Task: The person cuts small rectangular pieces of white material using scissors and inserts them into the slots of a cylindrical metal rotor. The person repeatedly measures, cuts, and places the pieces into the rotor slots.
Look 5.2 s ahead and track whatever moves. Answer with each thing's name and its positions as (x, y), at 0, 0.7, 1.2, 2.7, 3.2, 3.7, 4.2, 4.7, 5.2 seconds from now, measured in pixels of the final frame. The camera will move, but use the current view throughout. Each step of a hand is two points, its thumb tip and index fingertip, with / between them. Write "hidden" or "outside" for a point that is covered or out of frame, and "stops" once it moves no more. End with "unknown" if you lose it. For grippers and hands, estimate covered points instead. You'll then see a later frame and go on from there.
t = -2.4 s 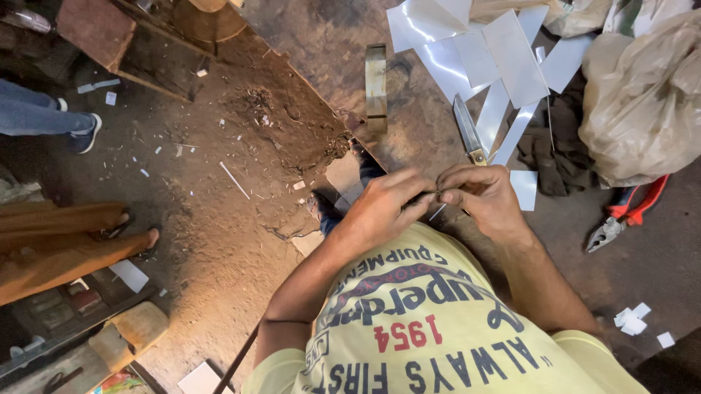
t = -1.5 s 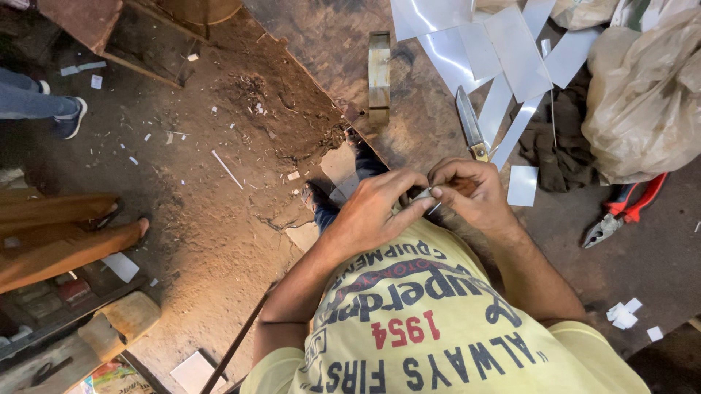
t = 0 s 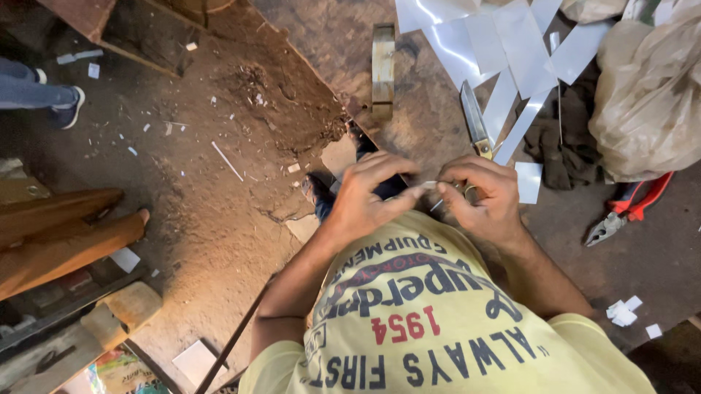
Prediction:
slotted cylindrical metal rotor: (382, 71) (382, 71) (382, 71) (352, 82) (320, 66) (307, 67) (299, 75) (345, 102) (380, 121)
small white rectangular piece: (428, 186) (417, 206) (423, 192) (388, 133) (382, 124) (378, 124) hidden hidden hidden
left hand: (414, 194)/(411, 174) (409, 202)/(410, 193) (412, 189)/(407, 183) (329, 114)/(322, 80) (329, 105)/(322, 73) (337, 106)/(326, 72) (337, 130)/(321, 77) (409, 178)/(342, 106) (436, 194)/(369, 119)
right hand: (441, 188)/(444, 180) (469, 170)/(461, 170) (433, 205)/(430, 183) (394, 135)/(396, 135) (383, 119)/(391, 125) (385, 127)/(385, 123) (389, 129)/(401, 114) (420, 157)/(426, 136) (467, 141)/(470, 132)

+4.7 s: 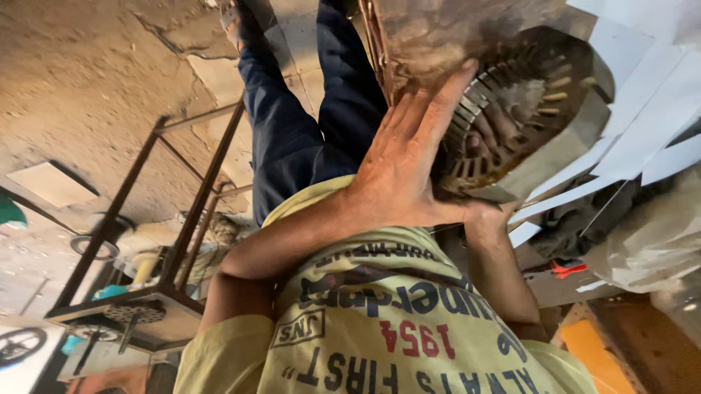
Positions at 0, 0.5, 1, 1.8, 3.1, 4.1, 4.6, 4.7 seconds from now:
slotted cylindrical metal rotor: (526, 115) (525, 141) (527, 139) (535, 135) (516, 96) (579, 126) stops
small white rectangular piece: hidden hidden hidden hidden hidden (574, 176) (516, 230) (513, 226)
left hand: (491, 220)/(467, 62) (501, 241)/(477, 92) (505, 243)/(477, 87) (513, 234)/(480, 87) (466, 155)/(449, 51) (511, 147)/(511, 75) (515, 236)/(543, 242) (497, 236)/(534, 245)
right hand: (489, 161)/(500, 122) (558, 175)/(548, 143) (528, 171)/(543, 144) (539, 176)/(542, 142) (478, 83)/(499, 65) (580, 189)/(575, 178) (510, 219)/(516, 210) (499, 212)/(502, 209)

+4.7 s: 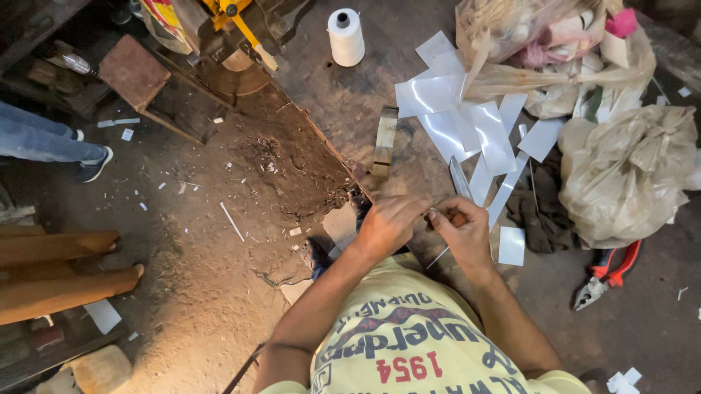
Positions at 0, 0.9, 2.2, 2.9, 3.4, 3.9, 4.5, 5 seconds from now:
small white rectangular piece: (430, 210) (420, 218) hidden (409, 223) (393, 221) (407, 209) (422, 208) (440, 210)
large white rectangular sheet: (493, 137) (493, 137) (493, 137) (493, 137) (489, 139) (448, 140) (449, 153) (444, 151)
left hand: (412, 212)/(427, 202) (411, 224)/(418, 201) (418, 225)/(417, 215) (409, 222)/(409, 213) (400, 221)/(399, 217) (402, 215)/(404, 209) (417, 209)/(414, 196) (427, 214)/(422, 202)
right hand: (431, 214)/(433, 213) (428, 223)/(428, 217) (422, 223)/(424, 215) (489, 165)/(514, 143) (482, 182)/(480, 161) (458, 177)/(459, 163) (457, 197)/(457, 176) (459, 202)/(458, 180)

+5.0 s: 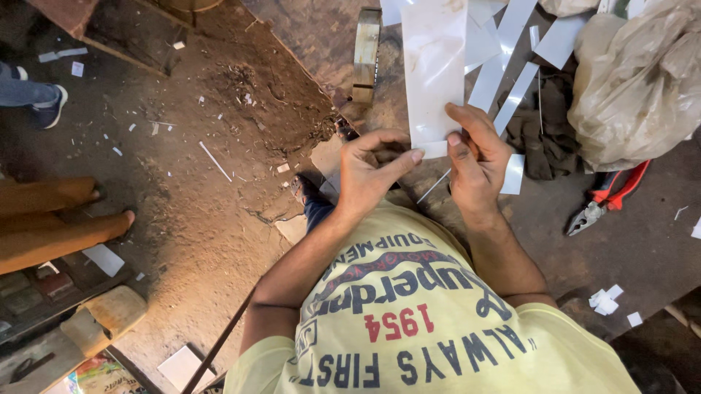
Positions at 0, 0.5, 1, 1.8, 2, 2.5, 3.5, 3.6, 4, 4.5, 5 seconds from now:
small white rectangular piece: (432, 150) (429, 151) (425, 145) (420, 130) (418, 131) (421, 134) stops
brass-handled scissors: (480, 134) (480, 134) (465, 160) (409, 176) (407, 173) (407, 170) (408, 167) (407, 166) (405, 167) (410, 167) (420, 168)
large white rectangular sheet: (435, 74) (433, 82) (431, 77) (426, 77) (424, 81) stops
long narrow white strip: (515, 98) (515, 98) (515, 98) (515, 98) (515, 98) (515, 98) (515, 98) (515, 98) (515, 98) (515, 98) (505, 136)
left hand: (416, 155)/(410, 141) (413, 159)/(406, 144) (407, 153)/(398, 136) (400, 139)/(391, 122) (399, 142)/(388, 126) (402, 145)/(392, 127) stops
right hand: (453, 139)/(453, 112) (468, 146)/(468, 121) (476, 179)/(486, 174) (458, 237)/(431, 213) (448, 240)/(429, 212) (445, 239)/(430, 211) (451, 235)/(429, 210) (447, 235)/(429, 211) (446, 238)/(430, 213) (427, 223)/(431, 211) (423, 213)/(430, 213)

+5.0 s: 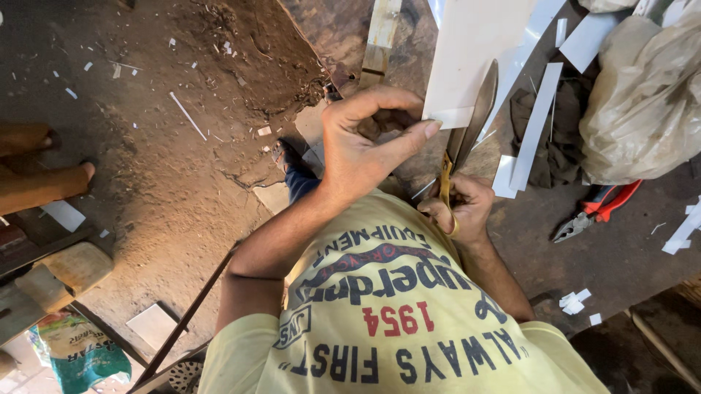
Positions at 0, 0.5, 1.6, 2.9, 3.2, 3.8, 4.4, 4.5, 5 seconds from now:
small white rectangular piece: (449, 117) (431, 135) hidden hidden (425, 106) stops
brass-handled scissors: (452, 155) (468, 149) (452, 147) (467, 138) (467, 135) (456, 142) (453, 134) (453, 134) (463, 133)
large white rectangular sheet: (473, 55) (499, 24) (493, 33) (515, 25) (516, 25) (496, 40) (489, 11) (491, 14) (490, 45)
left hand: (432, 127)/(422, 106) (424, 132)/(428, 116) (442, 105)/(438, 83) (465, 89)/(454, 78) (465, 95)/(456, 82) (448, 105)/(455, 76) (457, 59)/(446, 16) (457, 57)/(447, 14) (464, 81)/(456, 50)
right hand: (427, 196)/(433, 197) (440, 195)/(446, 193) (427, 196)/(436, 194) (446, 196)/(442, 187) (431, 183)/(441, 185) (428, 186)/(435, 183) (419, 182)/(432, 183) (420, 182)/(434, 184) (445, 184)/(442, 171)

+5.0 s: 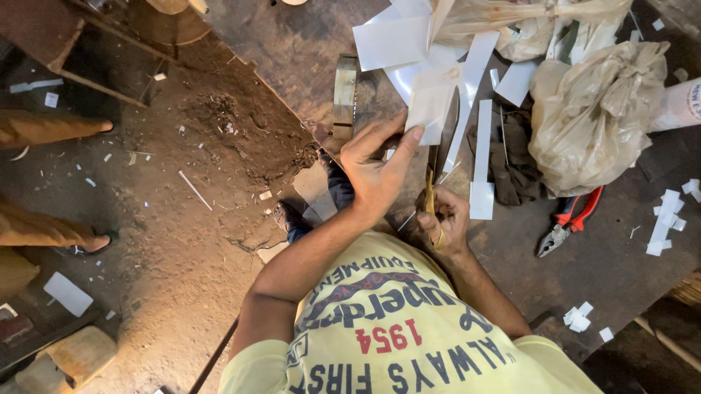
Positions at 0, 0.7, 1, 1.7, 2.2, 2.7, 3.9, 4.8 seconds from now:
brass-handled scissors: (432, 175) (433, 176) (433, 177) (422, 183) (420, 184) (421, 184) (431, 167) (453, 161)
large white rectangular sheet: (432, 105) (433, 110) (433, 115) (412, 113) (407, 113) (408, 116) (395, 129) (419, 208)
left hand: (417, 132)/(407, 111) (419, 139)/(408, 116) (419, 157)/(414, 156) (408, 124)/(389, 91) (400, 125)/(387, 95) (400, 125)/(391, 100) (390, 135)/(377, 110) (395, 191)/(395, 185)
right hand: (422, 218)/(421, 209) (411, 209)/(421, 216) (411, 213)/(425, 220) (402, 223)/(415, 225) (401, 220)/(416, 222) (401, 217)/(415, 219) (421, 199)/(431, 193) (420, 207)/(422, 203)

